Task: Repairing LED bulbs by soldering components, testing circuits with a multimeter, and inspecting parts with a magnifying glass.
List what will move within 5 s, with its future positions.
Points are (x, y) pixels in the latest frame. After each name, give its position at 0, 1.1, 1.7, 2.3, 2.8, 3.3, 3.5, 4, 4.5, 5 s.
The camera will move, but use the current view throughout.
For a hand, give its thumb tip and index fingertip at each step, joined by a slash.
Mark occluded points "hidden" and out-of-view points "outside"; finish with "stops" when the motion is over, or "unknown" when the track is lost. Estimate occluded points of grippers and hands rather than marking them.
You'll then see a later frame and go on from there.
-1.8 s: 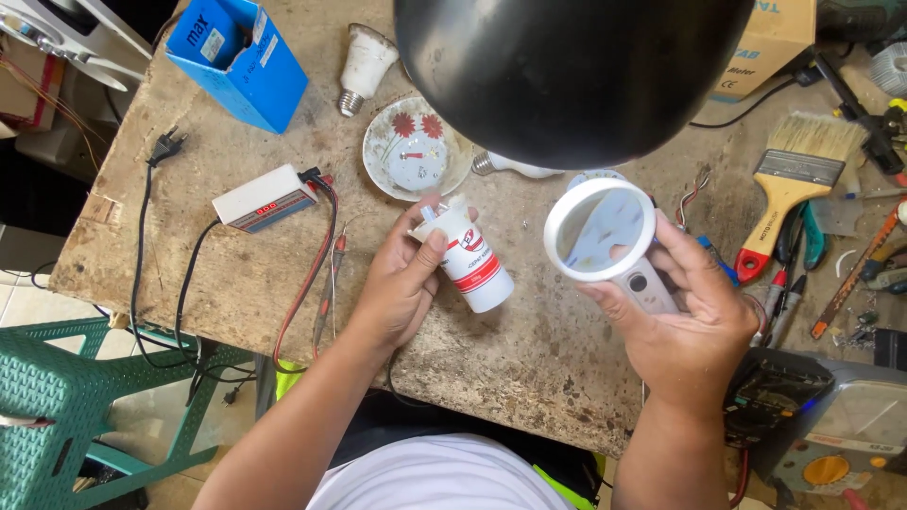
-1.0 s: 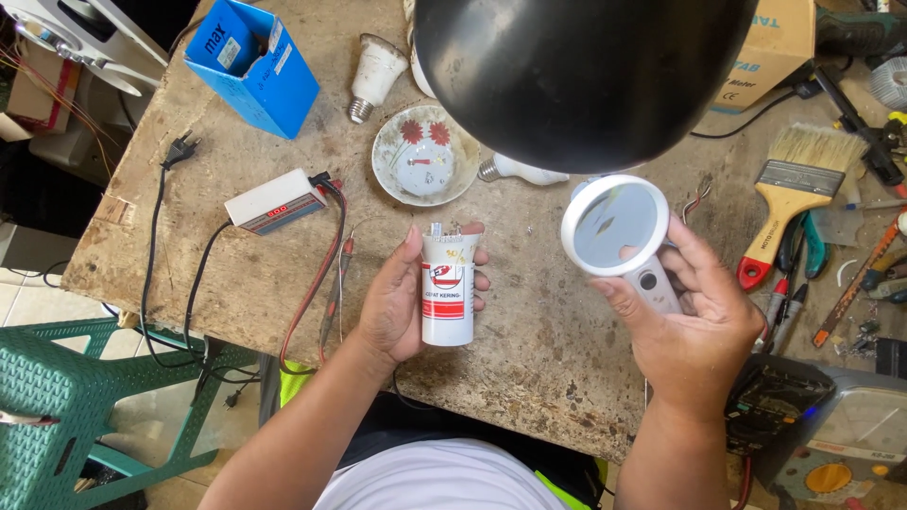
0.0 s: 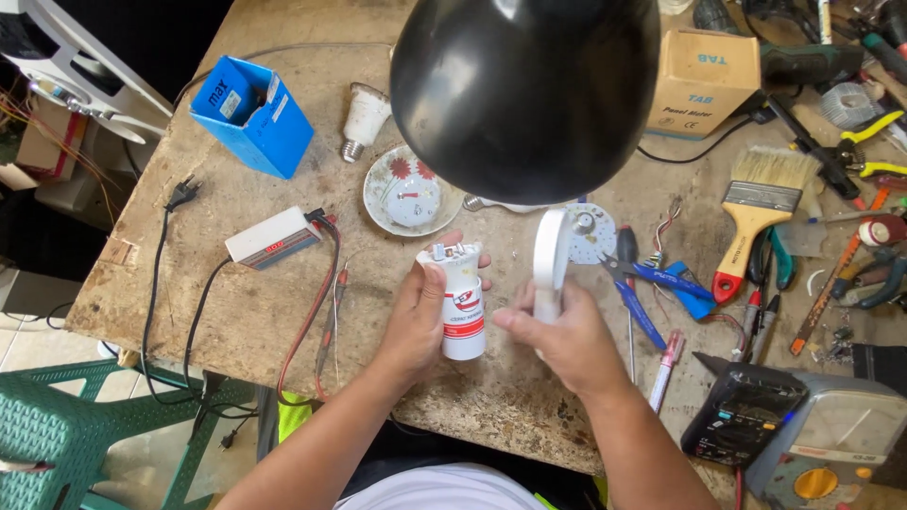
white magnifying glass: (550, 261) (563, 250) (592, 243) (603, 246) (604, 244) (632, 239) (645, 243) (691, 241) (631, 240) (698, 244)
white tube with red label: (462, 317) (513, 273) (515, 292) stops
small LED bulb without dome: (452, 261) (418, 240) (423, 248) (414, 278) (426, 275) (444, 277) (459, 279) (508, 266) (522, 279) (518, 276)
left hand: (430, 263)/(461, 239) (446, 264)/(400, 219) (440, 278)/(406, 217) (389, 242)/(426, 247) (400, 254)/(434, 242) (426, 283)/(446, 238) (442, 295)/(458, 245) (531, 312)/(486, 220) (534, 318)/(512, 246) (380, 337)/(370, 305)
right hand: (503, 323)/(516, 312) (497, 307)/(524, 260) (516, 298)/(548, 247) (525, 288)/(553, 249) (527, 289)/(558, 259) (551, 271)/(583, 266) (566, 263)/(601, 266) (613, 246)/(640, 258) (576, 268)/(587, 271) (623, 251)/(640, 263)

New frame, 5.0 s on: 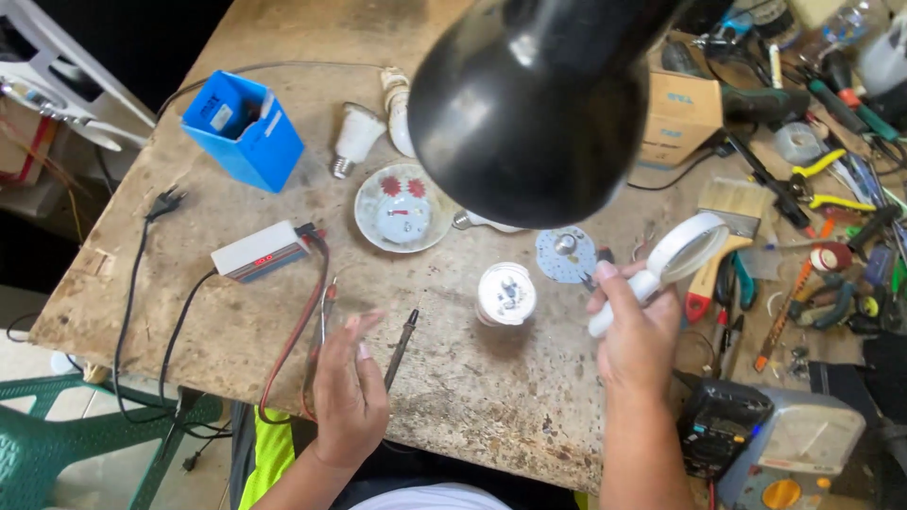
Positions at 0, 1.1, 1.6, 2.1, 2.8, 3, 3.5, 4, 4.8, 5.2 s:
white magnifying glass: (670, 264) (618, 258) (585, 267) (564, 263) (570, 261) (570, 262) (580, 255) (583, 262) (633, 260) (607, 251)
white tube with red label: (500, 315) (500, 315) (500, 315) (500, 315) (500, 315) (500, 315) (500, 315) (482, 291) (455, 254) (454, 273)
small LED bulb without dome: (506, 292) (506, 292) (506, 292) (506, 292) (506, 292) (506, 292) (506, 292) (502, 299) (436, 210) (453, 221)
left hand: (369, 349)/(361, 316) (335, 358)/(339, 333) (338, 360)/(353, 341) (349, 353)/(342, 335) (315, 344)/(330, 328) (344, 350)/(341, 332) (419, 349)/(405, 319) (512, 337)/(488, 272) (430, 212)/(440, 187) (453, 233)/(458, 214)
right hand: (602, 269)/(619, 281) (567, 267)/(579, 279) (536, 288)/(536, 272) (517, 298)/(527, 277) (530, 300)/(540, 267) (532, 296)/(540, 266) (537, 286)/(543, 273) (530, 289)/(545, 289) (574, 263)/(582, 272) (569, 260)/(603, 244)

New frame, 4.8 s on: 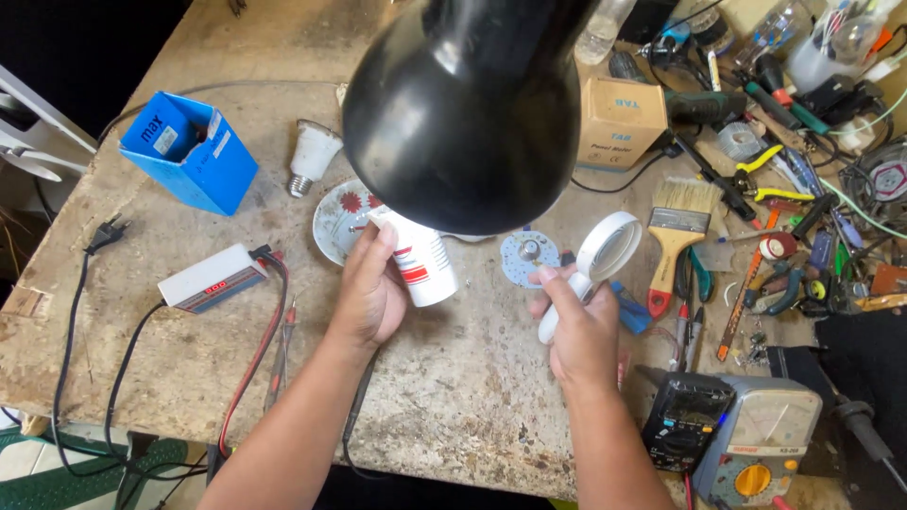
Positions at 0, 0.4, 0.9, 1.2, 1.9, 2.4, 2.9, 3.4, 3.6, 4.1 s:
white magnifying glass: (597, 264) (571, 257) (599, 239) (581, 240) (603, 262) stops
white tube with red label: (424, 269) (426, 289) (469, 307) (470, 307) (447, 306) (444, 313) stops
small LED bulb without dome: (401, 227) (418, 236) (487, 296) (481, 295) (456, 297) stops
large LED bulb without dome: (460, 216) (460, 216) (460, 216) (460, 216) (462, 205) (496, 230) (458, 223) (462, 227) (462, 228) (462, 237)
left hand: (393, 229)/(403, 204) (418, 248)/(422, 229) (462, 335)/(463, 263) (459, 333)/(454, 263) (408, 305)/(413, 236) (450, 233)/(434, 186) (436, 222)/(427, 172) (420, 212)/(428, 173) (419, 216)/(430, 177) (422, 224)/(441, 191)
right hand: (540, 270)/(549, 279) (535, 268)/(567, 250) (584, 260)/(629, 229) (576, 249)/(601, 231) (470, 240)/(480, 232) (516, 239)/(512, 240) (492, 246)/(502, 221) (499, 243)/(516, 216) (501, 242)/(520, 216) (489, 252)/(494, 241)

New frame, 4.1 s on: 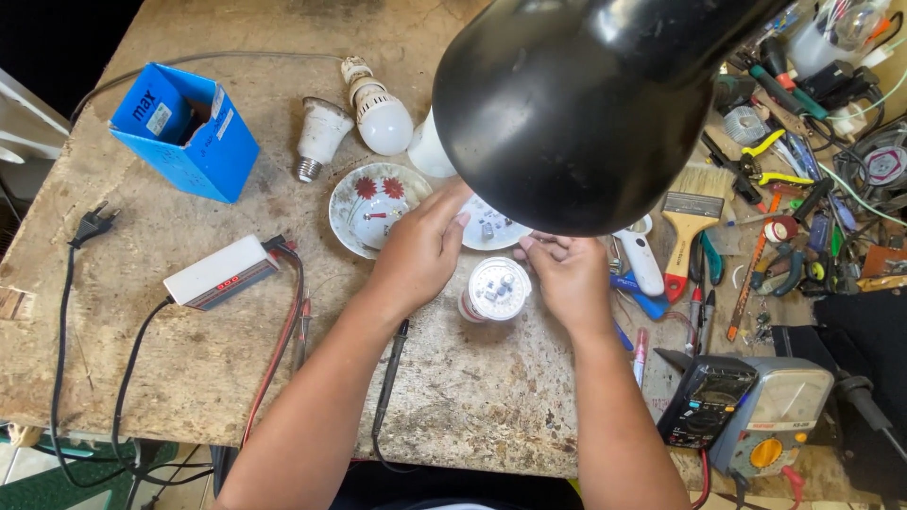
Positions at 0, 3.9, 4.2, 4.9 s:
left hand: (462, 214)/(480, 178) (135, 344)/(79, 332) outside outside
right hand: (523, 241)/(527, 229) (540, 464)/(567, 429) outside outside

